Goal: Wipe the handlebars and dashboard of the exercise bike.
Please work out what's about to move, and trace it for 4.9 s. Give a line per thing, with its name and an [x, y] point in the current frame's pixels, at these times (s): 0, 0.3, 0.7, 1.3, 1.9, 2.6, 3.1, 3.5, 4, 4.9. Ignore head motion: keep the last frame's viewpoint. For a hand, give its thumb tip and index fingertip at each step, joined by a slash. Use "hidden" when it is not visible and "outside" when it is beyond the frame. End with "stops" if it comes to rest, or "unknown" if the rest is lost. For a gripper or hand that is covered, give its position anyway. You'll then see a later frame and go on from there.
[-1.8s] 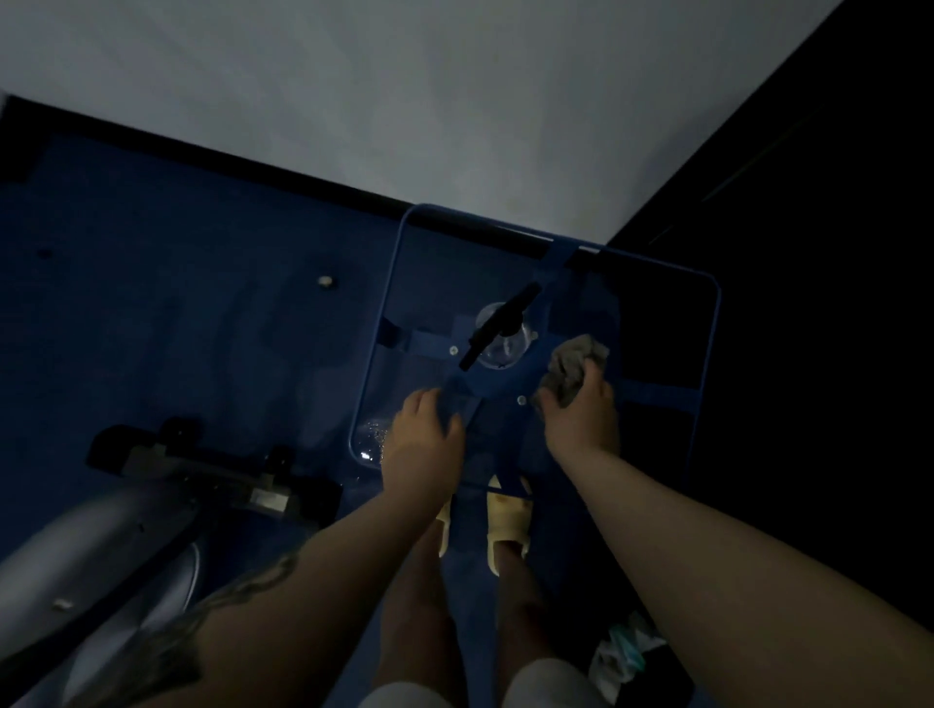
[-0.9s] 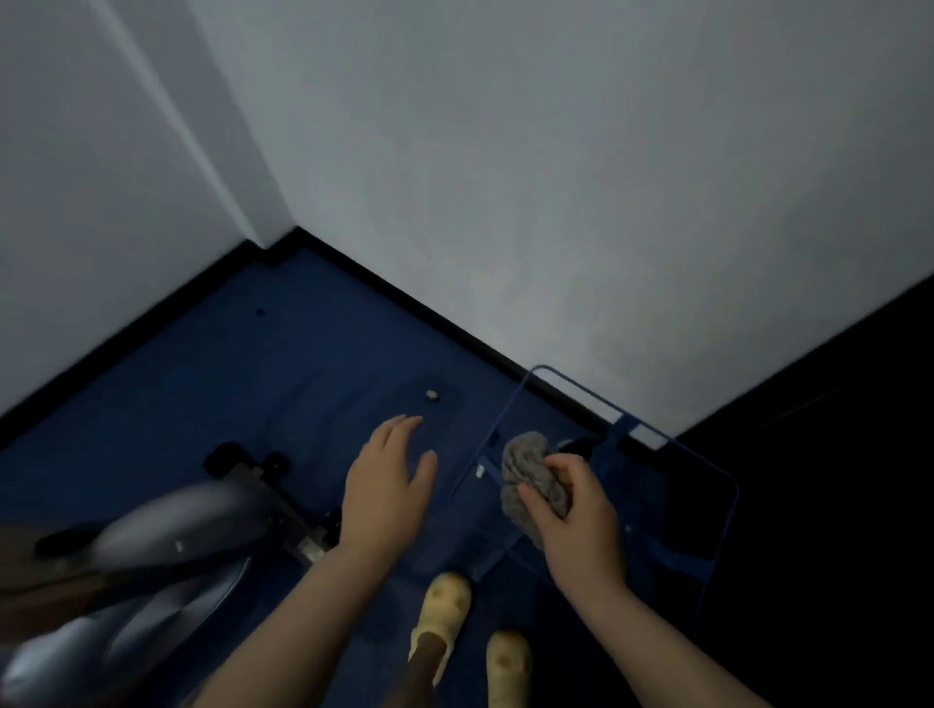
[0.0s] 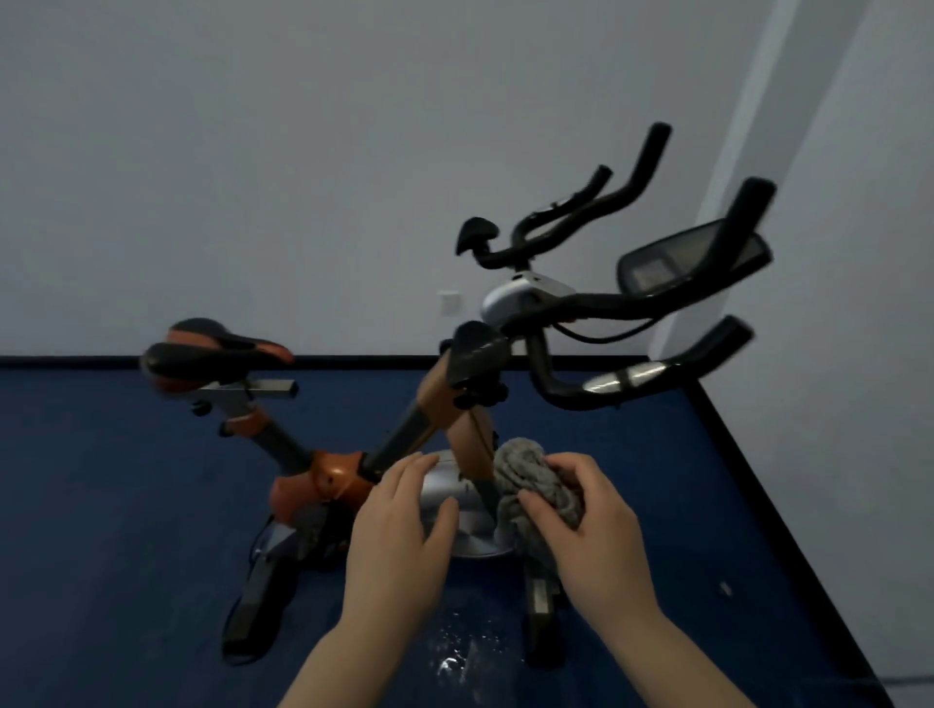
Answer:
gray cloth rag: [528, 486] [447, 446] [513, 327] [494, 329] [493, 342] [489, 341] [478, 352] [494, 348] [487, 355] [538, 338]
left hand: [453, 496]/[442, 449] [350, 458]/[350, 414] [423, 380]/[428, 345] [462, 349]/[469, 316] [446, 347]/[464, 319] [425, 317]/[456, 325] [440, 315]/[456, 314] [447, 316]/[469, 314] [466, 335]/[483, 314] [502, 321]/[516, 316]
right hand: [522, 495]/[535, 474] [441, 443]/[452, 427] [508, 323]/[515, 301] [479, 339]/[489, 338] [472, 341]/[483, 340] [433, 360]/[441, 359] [449, 364]/[456, 362] [476, 349]/[480, 343] [468, 357]/[470, 354] [520, 334]/[533, 318]

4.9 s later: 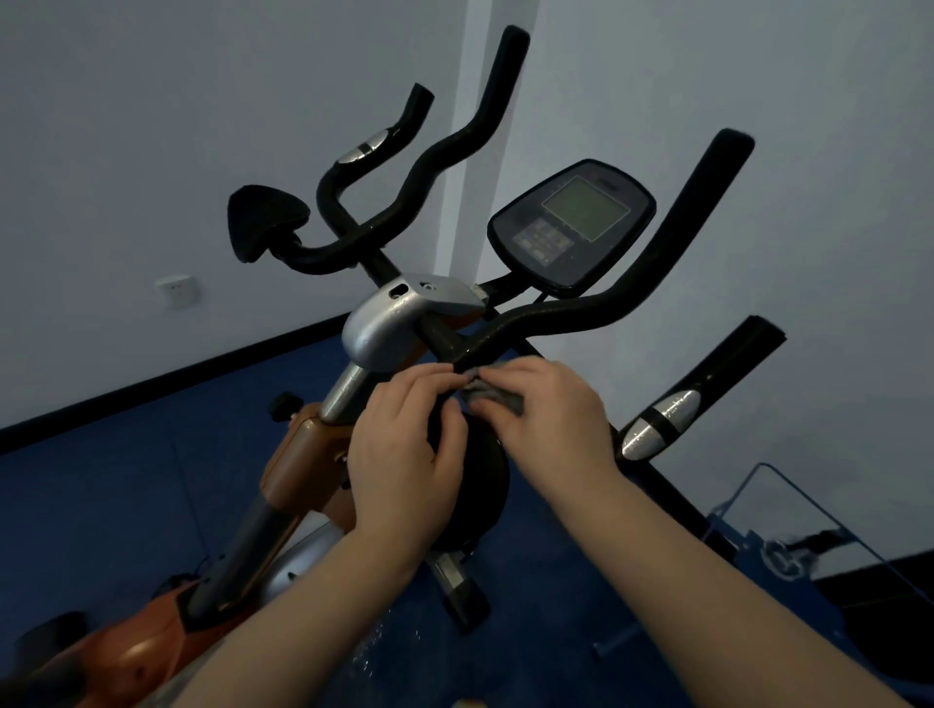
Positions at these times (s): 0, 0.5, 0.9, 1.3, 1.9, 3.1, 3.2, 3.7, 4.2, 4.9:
gray cloth rag: [492, 393] [498, 395] [604, 427] [618, 415] [676, 365] [559, 475] [521, 444] [522, 447] [506, 371] [487, 379]
left hand: [452, 398]/[463, 379] [452, 399]/[463, 379] [540, 396]/[563, 374] [540, 400]/[561, 394] [543, 408]/[552, 396] [432, 416]/[428, 387] [433, 411]/[430, 389] [427, 414]/[406, 398] [429, 414]/[411, 407] [429, 416]/[413, 406]
right hand: [474, 402]/[475, 366] [491, 412]/[486, 377] [648, 428]/[623, 399] [679, 422]/[642, 397] [712, 348]/[694, 342] [517, 445]/[519, 403] [490, 405]/[497, 389] [495, 415]/[496, 404] [476, 361]/[469, 316] [456, 369]/[430, 363]

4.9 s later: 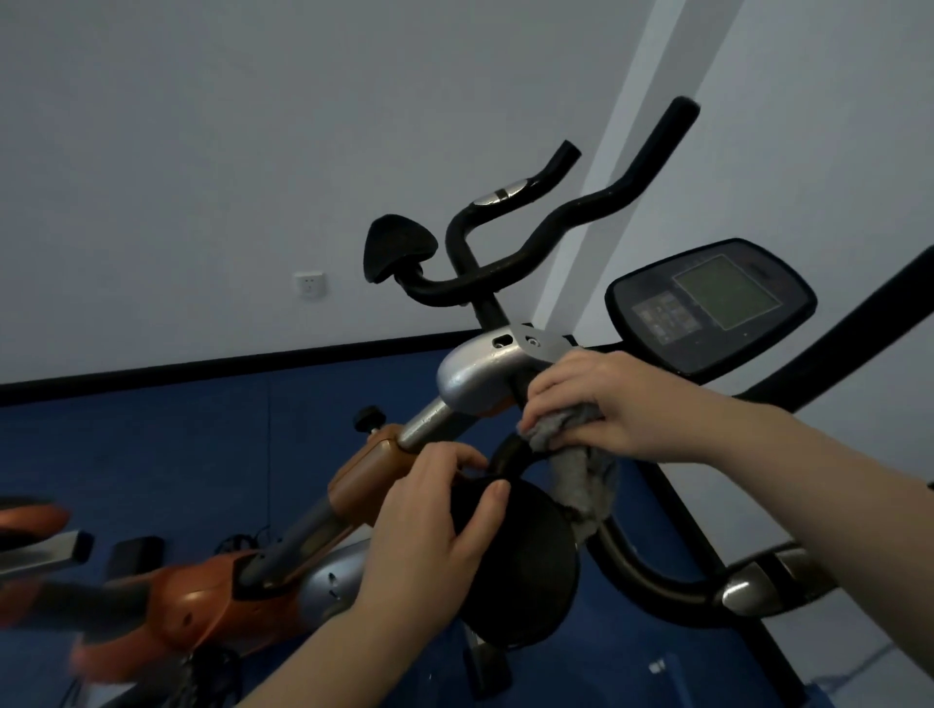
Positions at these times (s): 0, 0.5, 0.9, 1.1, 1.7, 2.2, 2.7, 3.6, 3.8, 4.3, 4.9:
gray cloth rag: [576, 461] [579, 422] [615, 414] [674, 472] [697, 448] [663, 435] [677, 422] [639, 415] [588, 472] [630, 474] outside
left hand: [506, 487]/[492, 469] [521, 484]/[515, 457] [568, 443]/[570, 406] [570, 447]/[576, 412] [572, 422]/[602, 399] [547, 426]/[575, 403] [529, 403]/[552, 398] [521, 394]/[544, 395] [550, 398]/[571, 391] [628, 367]/[651, 361] [716, 375]/[709, 398]
right hand: [545, 440]/[519, 427] [572, 429]/[550, 410] [605, 410]/[587, 391] [684, 427]/[651, 406] [717, 396]/[719, 374] [675, 389]/[685, 362] [689, 371]/[693, 344] [660, 386]/[662, 353] [578, 466]/[557, 434] [607, 460]/[610, 434] outside

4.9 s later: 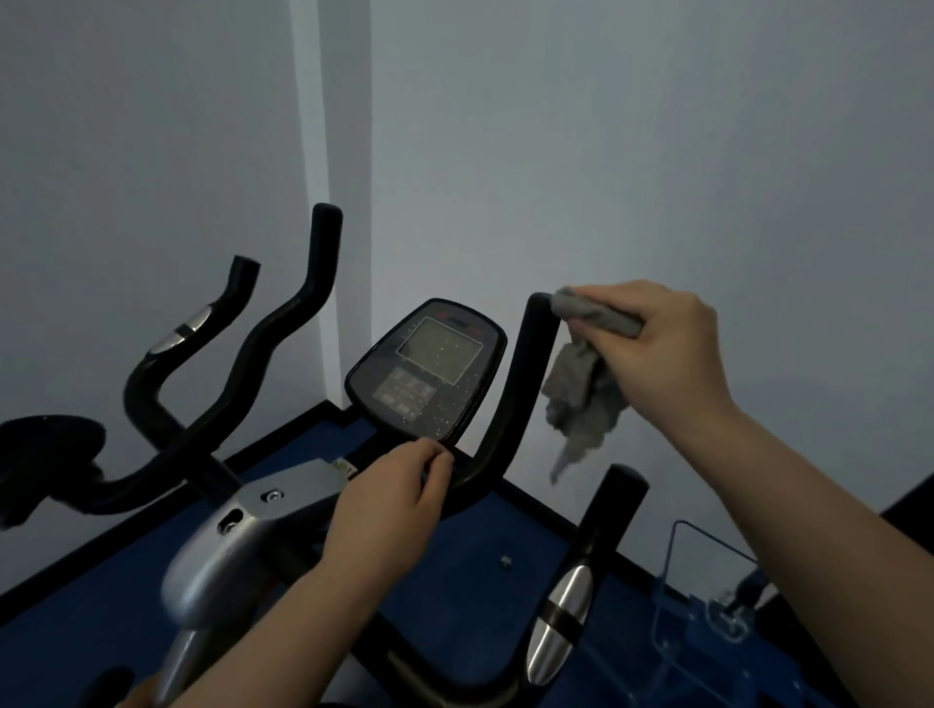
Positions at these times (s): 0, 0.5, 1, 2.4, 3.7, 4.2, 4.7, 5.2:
gray cloth rag: [584, 378] [533, 468] [509, 447] [543, 437] [350, 530] [385, 510] [344, 574] [292, 578]
left hand: [447, 452]/[454, 472] [444, 455]/[454, 473] [443, 454]/[450, 478] [428, 460]/[447, 471] [288, 564]/[322, 546] [257, 661]/[277, 634] [207, 671]/[261, 631] [212, 672]/[256, 635]
right hand: [576, 308]/[567, 283] [530, 399]/[503, 383] [480, 452]/[490, 401] [549, 396]/[547, 409] [357, 539]/[349, 502] [389, 498]/[383, 461] [319, 544]/[292, 517] [269, 612]/[258, 574]

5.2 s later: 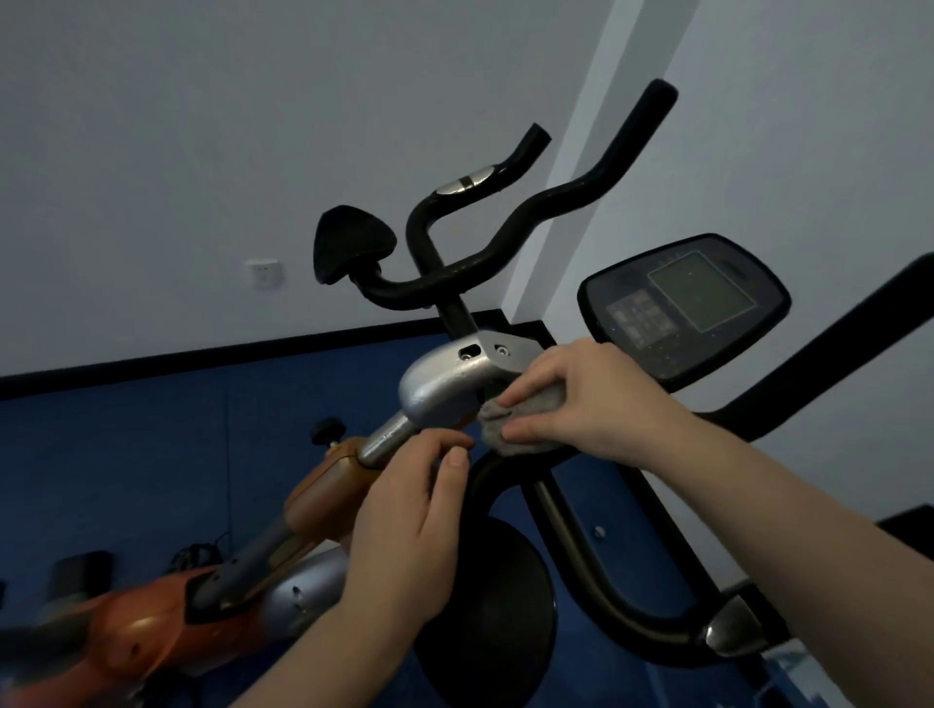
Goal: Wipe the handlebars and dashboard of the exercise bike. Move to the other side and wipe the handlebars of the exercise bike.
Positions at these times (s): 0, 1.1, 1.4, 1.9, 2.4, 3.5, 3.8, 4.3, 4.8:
gray cloth rag: [517, 420] [588, 386] [519, 515] outside hidden outside outside outside outside
left hand: [454, 451]/[479, 447] [470, 477]/[493, 473] [403, 512]/[417, 493] outside unknown
right hand: [493, 436]/[490, 402] [585, 360]/[614, 321] [507, 517]/[528, 462] outside unknown

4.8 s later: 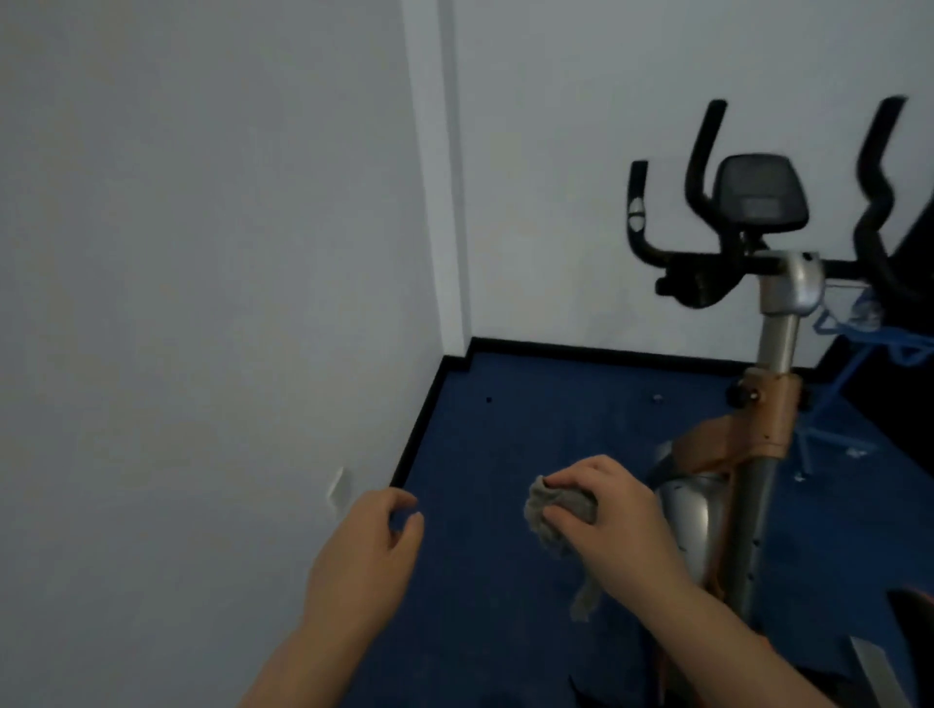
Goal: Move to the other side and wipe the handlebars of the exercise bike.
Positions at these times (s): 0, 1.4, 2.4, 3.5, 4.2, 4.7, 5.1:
gray cloth rag: [556, 514] [686, 287] [705, 264] [740, 274] [733, 242] [728, 227] [699, 197]
left hand: [416, 509]/[416, 492] [651, 264]/[661, 255] [670, 256]/[682, 255] [697, 244]/[702, 238] [702, 245]/[711, 242] [701, 246]/[712, 239] [663, 171]/[669, 156]
right hand: [545, 509]/[542, 490] [686, 285]/[688, 272] [703, 261]/[710, 248] [730, 287]/[733, 260] [728, 240]/[732, 229] [721, 223]/[728, 212] [695, 196]/[694, 186]

